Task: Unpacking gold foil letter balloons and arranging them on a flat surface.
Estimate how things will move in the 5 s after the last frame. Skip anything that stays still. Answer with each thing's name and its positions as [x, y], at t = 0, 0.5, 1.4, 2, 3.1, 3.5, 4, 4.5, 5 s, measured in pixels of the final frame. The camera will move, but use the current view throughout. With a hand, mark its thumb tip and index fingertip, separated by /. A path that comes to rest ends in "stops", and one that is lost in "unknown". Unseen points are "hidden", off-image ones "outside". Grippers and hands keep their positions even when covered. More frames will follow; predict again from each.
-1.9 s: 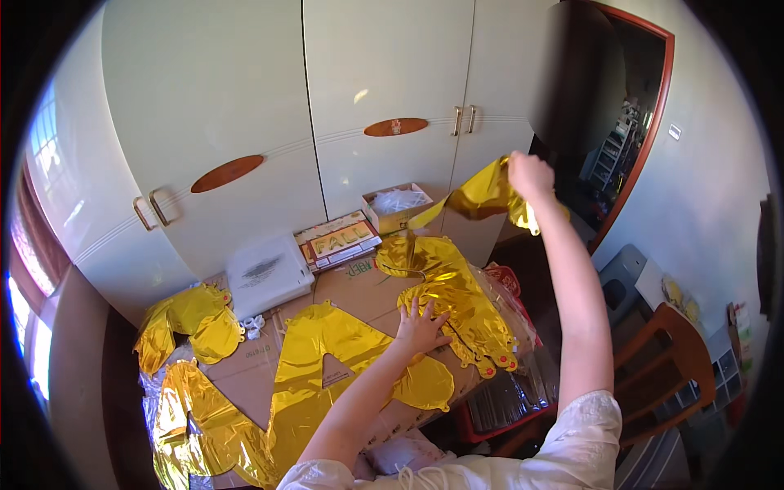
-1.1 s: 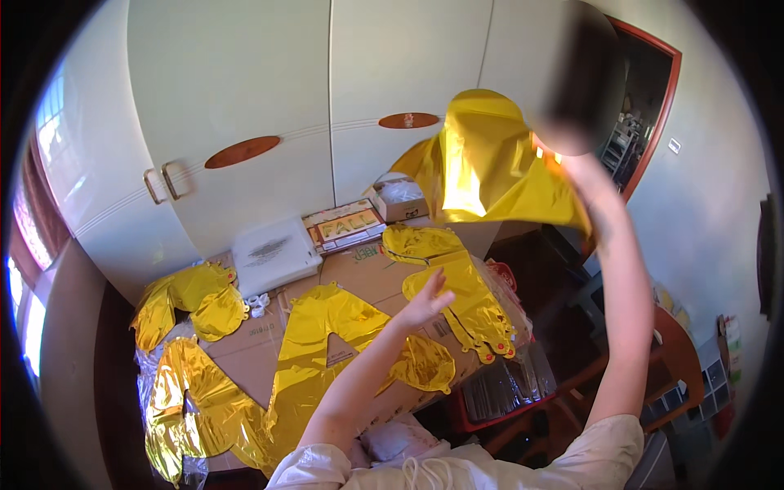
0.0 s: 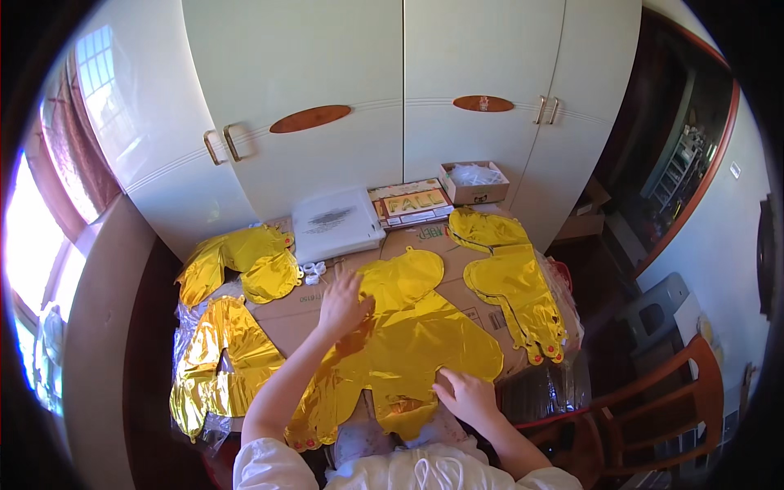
gold foil letter L balloon: [419, 337] [407, 333] [361, 337] stops
gold foil letter F balloon: [243, 255] [243, 255] [227, 263] [218, 270] [230, 266] [229, 254] [232, 270] [239, 237] [402, 184]
left hand: [366, 299]/[355, 274] [370, 315]/[358, 290] [275, 300]/[275, 296] [267, 274]/[259, 277] [233, 267]/[227, 267] [213, 266]/[207, 268] [270, 303]/[265, 292] [262, 276]/[247, 262] [276, 255]/[252, 229]
right hand: [432, 388]/[438, 369] [408, 367]/[406, 346] [373, 412]/[340, 394] [317, 351]/[300, 335] [269, 259]/[274, 264] [282, 269]/[285, 271] [264, 246]/[264, 246] [267, 192]/[266, 191] [382, 155]/[366, 158]

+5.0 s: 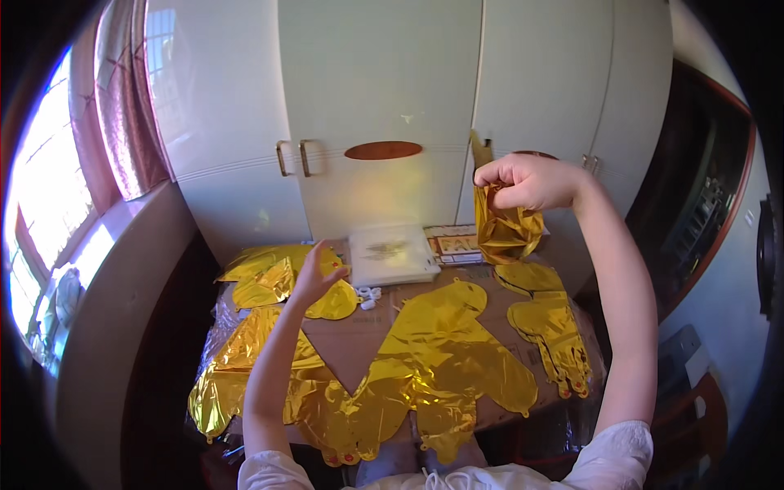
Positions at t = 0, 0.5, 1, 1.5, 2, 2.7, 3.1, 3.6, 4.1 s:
gold foil letter F balloon: [506, 220] [536, 289] [463, 365] [436, 364] [440, 355] [444, 354] [442, 352] [446, 352] [456, 341]
left hand: [347, 272]/[324, 242] [452, 383]/[489, 355] [458, 414]/[455, 400] [434, 425]/[416, 403] [436, 419]/[413, 391] [436, 415]/[416, 387] [435, 412]/[415, 385] [435, 413]/[416, 386] [460, 390]/[451, 351]
right hand: [495, 195]/[479, 195] [560, 209]/[548, 211] [480, 287]/[472, 286] [462, 285]/[456, 276] [467, 281]/[460, 275] [475, 280]/[471, 274] [473, 278]/[469, 272] [471, 300]/[473, 286] [467, 330]/[476, 313]

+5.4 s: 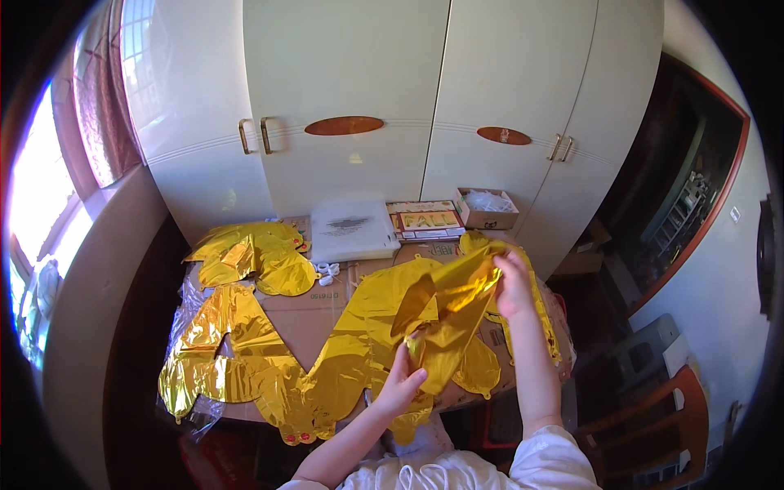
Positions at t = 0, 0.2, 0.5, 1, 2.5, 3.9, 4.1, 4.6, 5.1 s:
gold foil letter L balloon: [386, 306] [386, 306] [386, 306] [386, 306] [386, 306] [413, 284] [427, 266] [502, 219] [561, 249]
gold foil letter F balloon: [451, 312] [441, 323] [434, 312] [439, 304] [421, 355] [396, 371] [403, 370] [414, 367] [401, 367]
left hand: [429, 368]/[418, 337] [433, 381]/[429, 366] [444, 372]/[419, 338] [415, 362]/[404, 354] [398, 437]/[386, 403] [362, 439]/[357, 434] [367, 439]/[362, 434] [378, 434]/[373, 428] [345, 418]/[341, 405]
right hand: [495, 257]/[491, 249] [478, 283]/[473, 274] [471, 265]/[465, 253] [479, 267]/[472, 253] [451, 308]/[450, 304] [429, 276]/[442, 261] [447, 253]/[454, 247] [554, 200]/[557, 198] [633, 222]/[636, 214]

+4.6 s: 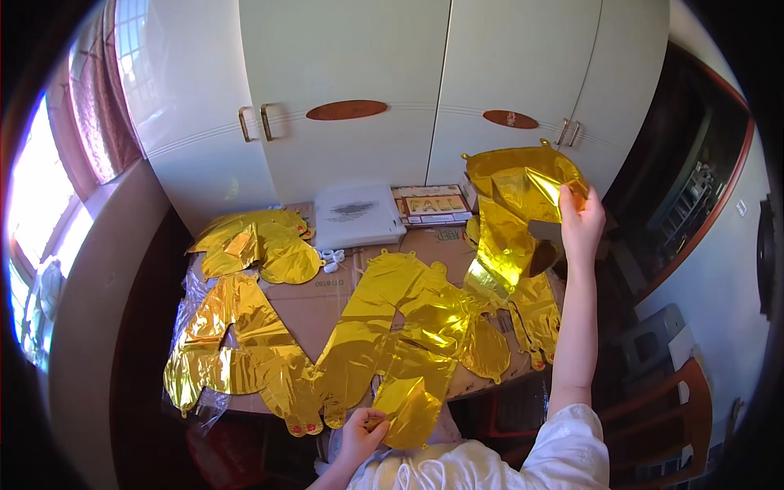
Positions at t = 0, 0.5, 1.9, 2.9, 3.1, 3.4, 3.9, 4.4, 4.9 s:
gold foil letter L balloon: [514, 202] [579, 234] [464, 161] [397, 322] [399, 323] [399, 325] [400, 323] [388, 326] [396, 320]
gold foil letter F balloon: [423, 355] [410, 356] [376, 383] [376, 383] [376, 383] [376, 383] [376, 383] [376, 383] hidden
left hand: [386, 423]/[380, 417] [352, 408]/[348, 395] [391, 330]/[348, 263] [368, 436]/[376, 426] [386, 429]/[389, 421] [390, 426]/[394, 416] [396, 425]/[403, 408] [401, 429]/[410, 414] [360, 427]/[358, 412]
right hand: [564, 184]/[568, 182] [646, 208]/[649, 201] [604, 65]/[578, 27] [418, 250]/[406, 250] [425, 237]/[422, 245] [436, 265]/[438, 256] [421, 256]/[422, 252] [422, 256]/[420, 254] [449, 266]/[445, 261]

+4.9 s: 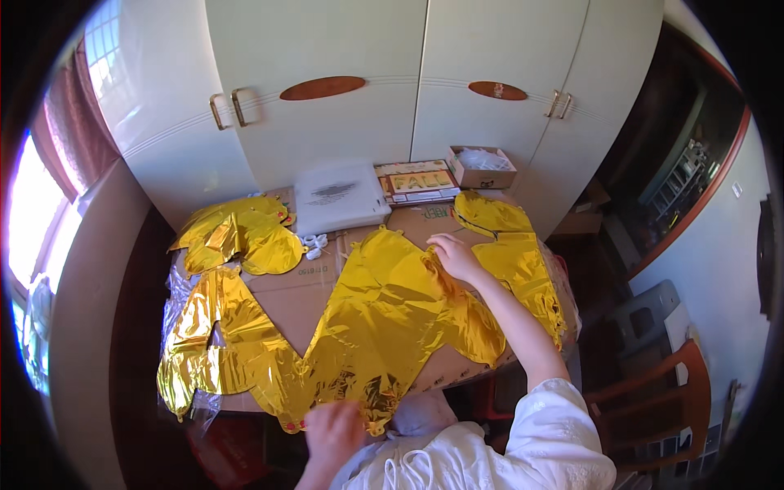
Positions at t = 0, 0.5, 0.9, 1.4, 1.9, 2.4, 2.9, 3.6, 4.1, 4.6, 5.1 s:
gold foil letter A balloon: [475, 331] [475, 331] [474, 332] [482, 333] [470, 341] [476, 336] [492, 330] stops
left hand: [353, 420]/[349, 406] [307, 391]/[289, 379] [315, 385]/[303, 384] [314, 355]/[309, 355] [299, 348]/[292, 342] [305, 409]/[297, 381] [350, 422]/[348, 399] [336, 411]/[348, 399] [339, 417]/[348, 407] [345, 419]/[360, 404] [348, 415]/[355, 407]
right hand: [436, 246]/[431, 240] [467, 304]/[475, 283] [468, 306]/[472, 296] [480, 306]/[485, 302] [478, 314]/[483, 306] [486, 308]/[489, 295] [461, 331]/[463, 313] [438, 354]/[433, 339] [439, 354]/[434, 346] [444, 347]/[441, 331] [440, 347]/[436, 332]

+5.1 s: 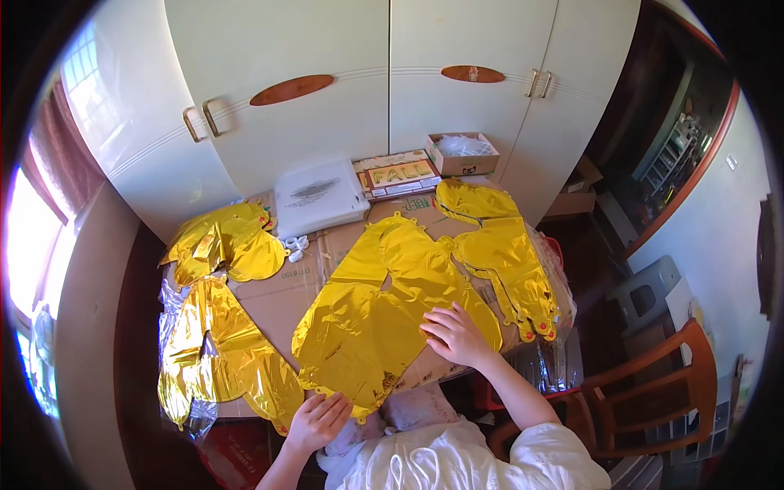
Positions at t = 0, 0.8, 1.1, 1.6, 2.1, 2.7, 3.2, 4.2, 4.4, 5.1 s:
left hand: [341, 415]/[347, 407] [337, 405]/[340, 397] [337, 405]/[340, 398] [339, 406]/[341, 399] [341, 412]/[341, 398] [313, 344]/[287, 329] [313, 347]/[292, 332] [334, 409]/[339, 390] [332, 406]/[335, 389] [341, 407]/[336, 388]
right hand: [430, 341]/[425, 327] [426, 337]/[420, 323] [426, 336]/[420, 322] [427, 336]/[421, 322] [427, 337]/[422, 322] [386, 323]/[377, 306] [385, 324]/[377, 308] [385, 321]/[380, 308] [386, 321]/[382, 307] [402, 300]/[405, 293]

